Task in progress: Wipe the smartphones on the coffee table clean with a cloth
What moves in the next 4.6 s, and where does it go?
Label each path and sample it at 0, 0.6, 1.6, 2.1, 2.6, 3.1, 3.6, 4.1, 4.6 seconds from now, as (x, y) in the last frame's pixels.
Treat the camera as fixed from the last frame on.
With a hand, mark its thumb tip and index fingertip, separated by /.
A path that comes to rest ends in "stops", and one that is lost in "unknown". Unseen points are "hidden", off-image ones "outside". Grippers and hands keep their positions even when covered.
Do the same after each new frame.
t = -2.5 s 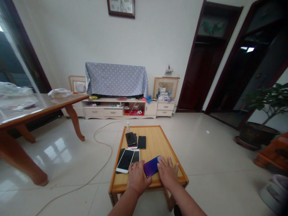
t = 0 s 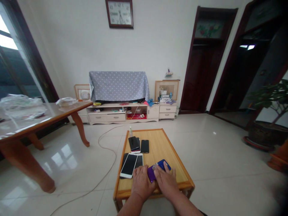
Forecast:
small white wiping cloth: (156, 167) (149, 169) (158, 166) (166, 163) (164, 169) (155, 174) (150, 167) (152, 173) (151, 174)
right hand: (156, 172)/(153, 170) (150, 175)/(146, 170) (158, 174)/(156, 167) (163, 170)/(163, 164) (162, 177)/(162, 171) (157, 181)/(155, 174) (153, 172)/(149, 169) (154, 180)/(149, 176) (153, 178)/(148, 177)

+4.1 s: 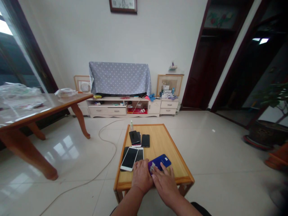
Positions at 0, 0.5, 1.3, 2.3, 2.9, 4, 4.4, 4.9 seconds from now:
small white wiping cloth: (153, 167) (152, 169) (157, 160) (163, 158) (163, 156) (161, 160) (155, 163) (156, 161)
left hand: (150, 174)/(149, 162) (150, 173)/(148, 161) (155, 172)/(152, 167) (154, 175)/(153, 165) (155, 175)/(154, 165) (155, 177)/(153, 167) (155, 175)/(152, 167) (154, 175)/(151, 163)
right hand: (155, 175)/(150, 171) (154, 173)/(149, 171) (157, 166)/(155, 162) (161, 164)/(160, 159) (162, 162)/(162, 156) (164, 160)/(163, 161) (157, 170)/(153, 163) (157, 169)/(155, 162)

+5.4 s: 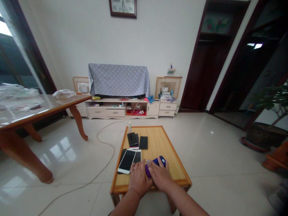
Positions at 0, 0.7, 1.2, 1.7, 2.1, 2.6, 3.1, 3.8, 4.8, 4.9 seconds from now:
small white wiping cloth: (149, 163) (159, 164) (161, 168) (152, 171) (150, 171) (149, 172) (155, 159) (161, 159) (163, 161) (164, 161)
right hand: (152, 167)/(148, 162) (158, 172)/(158, 165) (159, 177)/(159, 169) (154, 178)/(152, 171) (153, 175)/(149, 172) (152, 176)/(146, 175) (155, 165)/(152, 161) (161, 166)/(161, 160) (167, 158)/(167, 163) (167, 158)/(167, 161)

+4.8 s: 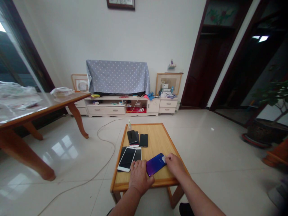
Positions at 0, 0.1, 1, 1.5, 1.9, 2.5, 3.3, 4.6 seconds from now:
small white wiping cloth: (164, 159) (164, 159) (157, 168) (159, 163) (154, 163) (149, 171) (160, 160) (167, 160)
right hand: (167, 156)/(168, 161) (167, 156)/(167, 159) (159, 175)/(155, 167) (160, 169)/(158, 162) (155, 168)/(152, 162) (151, 175)/(148, 168) (165, 163)/(162, 163) (169, 162)/(166, 161)

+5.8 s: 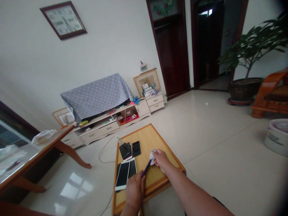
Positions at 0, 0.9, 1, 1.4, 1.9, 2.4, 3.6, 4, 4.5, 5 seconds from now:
blue-purple smartphone: (147, 167) (145, 163) (145, 163) (144, 163) (145, 163) (145, 161) (141, 160) (141, 158) (144, 160) (145, 161)
small white wiping cloth: (153, 157) (150, 151) (145, 155) (146, 151) (143, 156) (138, 167) (147, 149) (145, 149) (148, 149) (151, 149)
left hand: (143, 178)/(144, 172) (140, 175)/(142, 171) (140, 175)/(141, 171) (140, 175)/(142, 171) (140, 175)/(142, 171) (139, 176)/(142, 174) (136, 168)/(139, 169) (137, 169)/(139, 168) (139, 170)/(142, 169) unknown
right hand: (153, 152)/(151, 153) (150, 150)/(148, 148) (146, 154)/(143, 152) (147, 151)/(145, 150) (144, 156)/(143, 156) (139, 165)/(138, 166) (146, 147)/(145, 151) (146, 148)/(144, 155) (147, 149)/(146, 152) (151, 146)/(150, 147)

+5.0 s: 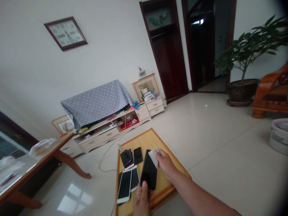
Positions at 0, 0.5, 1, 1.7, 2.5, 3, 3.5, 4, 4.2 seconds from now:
blue-purple smartphone: (149, 170) (150, 171) (150, 169) (149, 166) (155, 169) (158, 161) (150, 140) (151, 133) (151, 133)
small white wiping cloth: (154, 157) (151, 158) (157, 155) (155, 161) (159, 159) (164, 154) (166, 153) (165, 152) (165, 150)
right hand: (154, 153)/(153, 155) (152, 158)/(155, 153) (157, 152)/(154, 156) (154, 159)/(151, 165) (159, 156)/(157, 159) (164, 151)/(162, 158) (166, 149)/(164, 153) (164, 146)/(163, 153) (164, 145)/(163, 151)

